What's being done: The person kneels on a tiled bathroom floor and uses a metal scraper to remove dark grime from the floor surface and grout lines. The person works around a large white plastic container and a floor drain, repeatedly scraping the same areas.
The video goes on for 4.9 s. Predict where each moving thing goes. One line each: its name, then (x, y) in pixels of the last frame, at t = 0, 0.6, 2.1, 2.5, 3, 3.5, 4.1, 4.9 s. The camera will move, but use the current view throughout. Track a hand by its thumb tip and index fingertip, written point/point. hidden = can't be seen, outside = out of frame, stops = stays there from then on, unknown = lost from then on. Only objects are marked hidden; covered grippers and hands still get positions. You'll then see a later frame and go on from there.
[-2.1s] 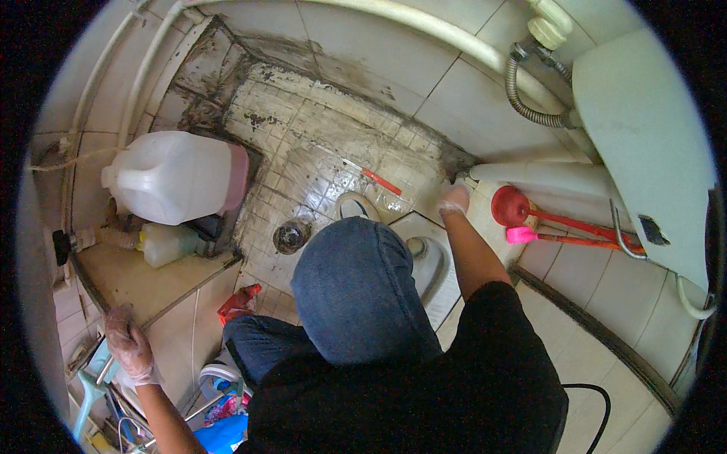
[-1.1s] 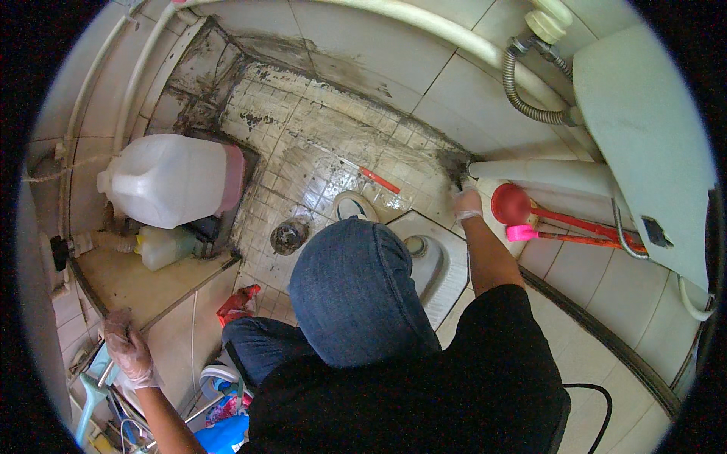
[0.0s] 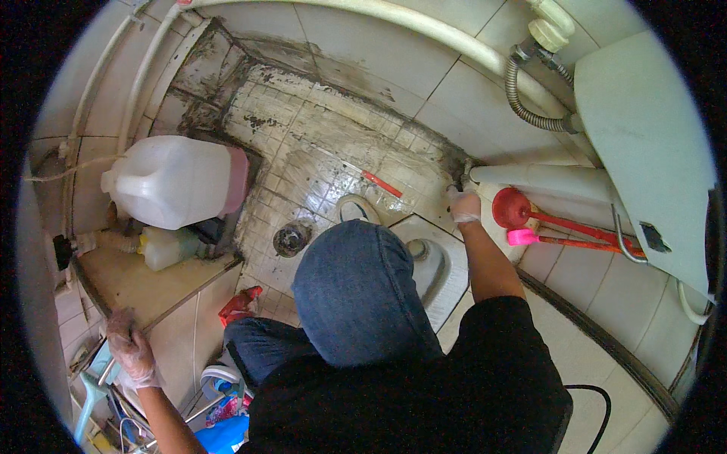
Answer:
metal scraper: (457, 174) (459, 184) (458, 173) (455, 172) (456, 173) (459, 153) (461, 176) (455, 155)
left hand: (129, 332)/(127, 316) (129, 330)/(126, 313) (123, 329)/(118, 312) (126, 336)/(122, 319) (132, 326)/(130, 309) (120, 339)/(114, 321) (125, 352)/(120, 335) (126, 332)/(123, 314)
right hand: (446, 189)/(456, 188) (443, 198)/(458, 201) (459, 194)/(462, 192) (441, 197)/(454, 195) (431, 195)/(447, 195) (463, 193)/(461, 188) (447, 203)/(450, 203) (451, 198)/(450, 189)

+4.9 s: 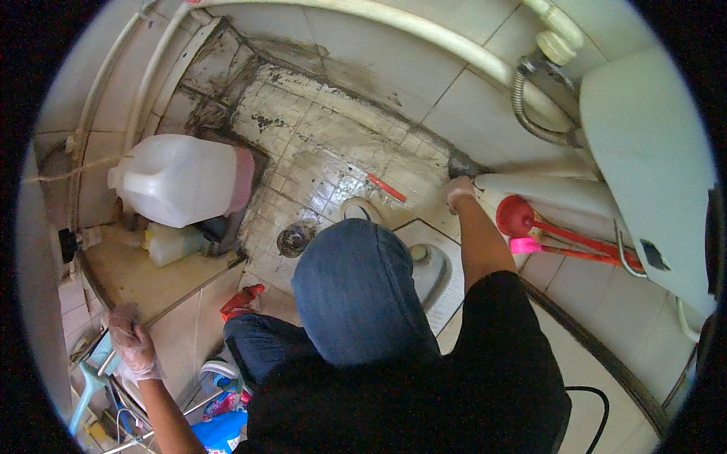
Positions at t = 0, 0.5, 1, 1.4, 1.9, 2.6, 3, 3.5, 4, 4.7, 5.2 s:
metal scraper: (459, 167) (451, 189) (443, 163) (431, 149) (417, 198) (436, 156) (432, 154) (428, 173) (441, 158) (424, 155) (380, 167)
left hand: (132, 327)/(130, 310) (124, 354)/(119, 336) (132, 324)/(129, 309) (128, 315)/(124, 301) (107, 363)/(99, 350) (134, 310)/(131, 293) (116, 326)/(111, 310) (122, 340)/(119, 328) (122, 333)/(119, 319) (123, 332)/(119, 315) (110, 330)/(104, 314)
right hand: (454, 209)/(453, 200) (444, 224)/(450, 218) (421, 185)/(426, 188) (428, 185)/(429, 179) (421, 225)/(422, 218) (412, 175)/(423, 180) (417, 185)/(419, 180) (423, 200)/(426, 198) (430, 195)/(433, 193) (405, 178)/(410, 180) (390, 190)/(392, 189)

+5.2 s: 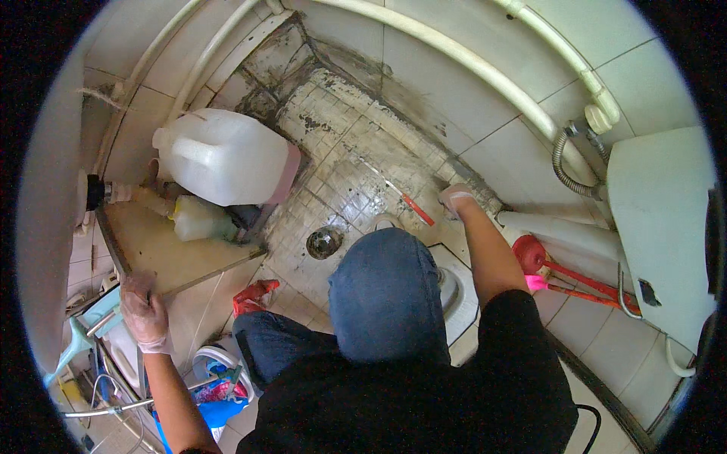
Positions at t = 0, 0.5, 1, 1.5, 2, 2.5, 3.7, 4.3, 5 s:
metal scraper: (442, 184) (426, 137) (405, 114) (425, 129) (392, 131) (390, 106) (370, 91) (354, 92) (343, 75)
left hand: (147, 296)/(145, 277) (148, 274)/(146, 252) (140, 247)/(141, 225) (143, 253)/(143, 230) (139, 229)/(138, 207) (135, 216)/(134, 198) (144, 193)/(144, 179) (139, 201)/(140, 188) (140, 187)/(140, 177)
right hand: (447, 206)/(449, 205) (405, 156)/(409, 157) (396, 139)/(399, 137) (413, 157)/(416, 155) (393, 151)/(399, 149) (371, 126)/(376, 127) (347, 113)/(358, 111) (350, 110)/(353, 110) (316, 95)/(331, 91)

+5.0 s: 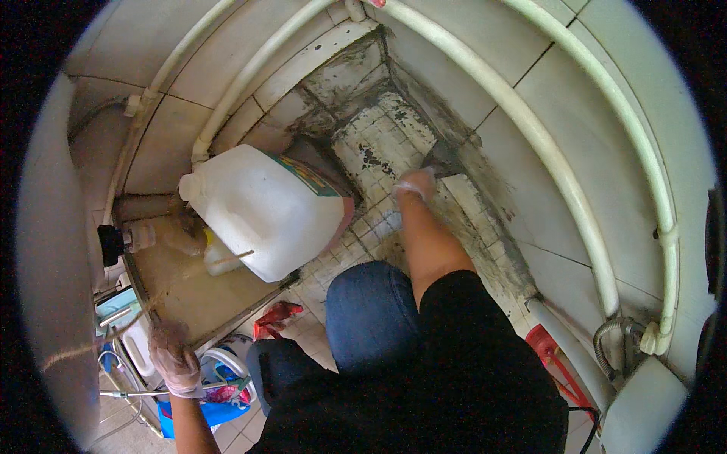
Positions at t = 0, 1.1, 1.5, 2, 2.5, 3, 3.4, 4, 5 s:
metal scraper: (438, 160) (421, 175) (415, 147) (418, 126) (420, 118) (415, 131) (410, 117) (411, 108) (409, 115)
left hand: (182, 345)/(178, 329) (184, 358)/(178, 344) (177, 342)/(173, 328) (177, 325)/(174, 307) (172, 326)/(168, 310) (171, 343)/(169, 330) (170, 325)/(167, 305) (164, 302)/(162, 296) (171, 332)/(166, 320)
right hand: (401, 177)/(418, 175) (412, 199)/(416, 198) (392, 164)/(396, 166) (391, 149)/(402, 148) (403, 144)/(404, 145) (396, 155)/(400, 154) (391, 138)/(398, 135) (395, 130)/(401, 128) (383, 142)/(395, 137)

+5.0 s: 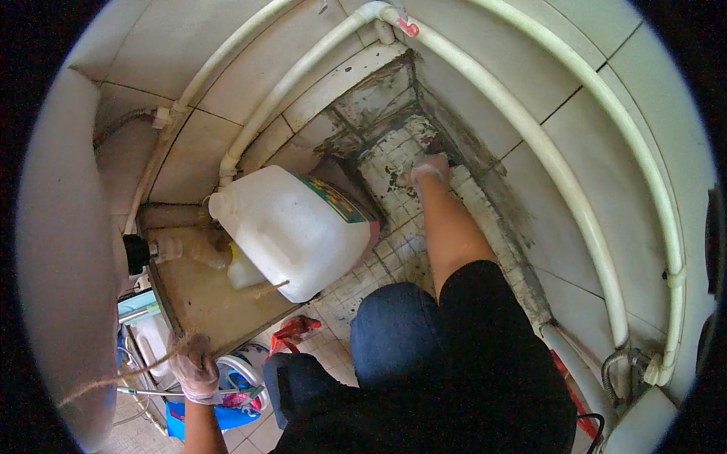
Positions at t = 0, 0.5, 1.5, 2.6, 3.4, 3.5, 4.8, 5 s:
metal scraper: (438, 148) (435, 128) (414, 138) (399, 121) (407, 102) (407, 104) hidden hidden
left hand: (207, 352)/(203, 340) (211, 323)/(205, 318) (200, 348)/(197, 334) (195, 321)/(186, 316) (194, 298)/(193, 288) (194, 299)/(193, 289) (198, 269)/(198, 259) (195, 269)/(195, 261)
right hand: (412, 174)/(424, 168) (420, 150)/(425, 153) (403, 169)/(408, 161) (396, 146)/(400, 145) (390, 122)/(396, 119) (390, 122)/(395, 120) (393, 100)/(399, 96) (389, 101)/(397, 99)

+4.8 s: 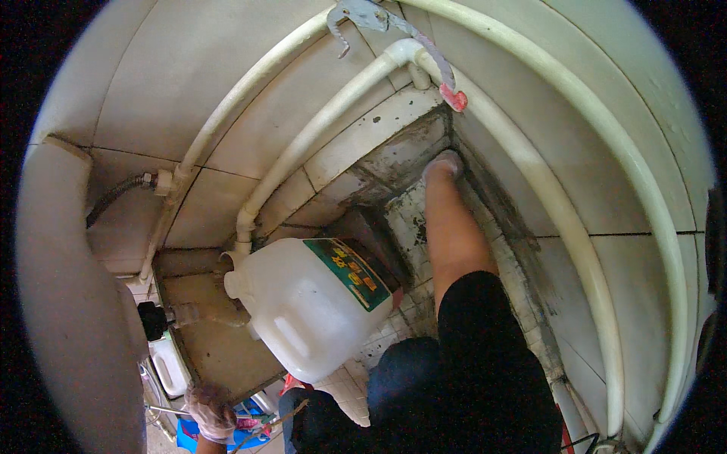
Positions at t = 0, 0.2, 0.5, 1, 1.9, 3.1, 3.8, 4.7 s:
metal scraper: hidden hidden (453, 154) (448, 152) hidden hidden hidden (419, 236)
left hand: (225, 401)/(224, 391) (222, 401)/(221, 391) (220, 405)/(218, 397) (222, 425)/(217, 416) outside outside/(163, 447) (178, 433)/(174, 420) (212, 399)/(212, 392)
right hand: (432, 171)/(438, 164) (427, 174)/(436, 170) (434, 172)/(444, 165) (431, 178)/(440, 170) (434, 139)/(436, 130) (322, 187)/(380, 151) (320, 199)/(349, 185) (357, 218)/(372, 210)

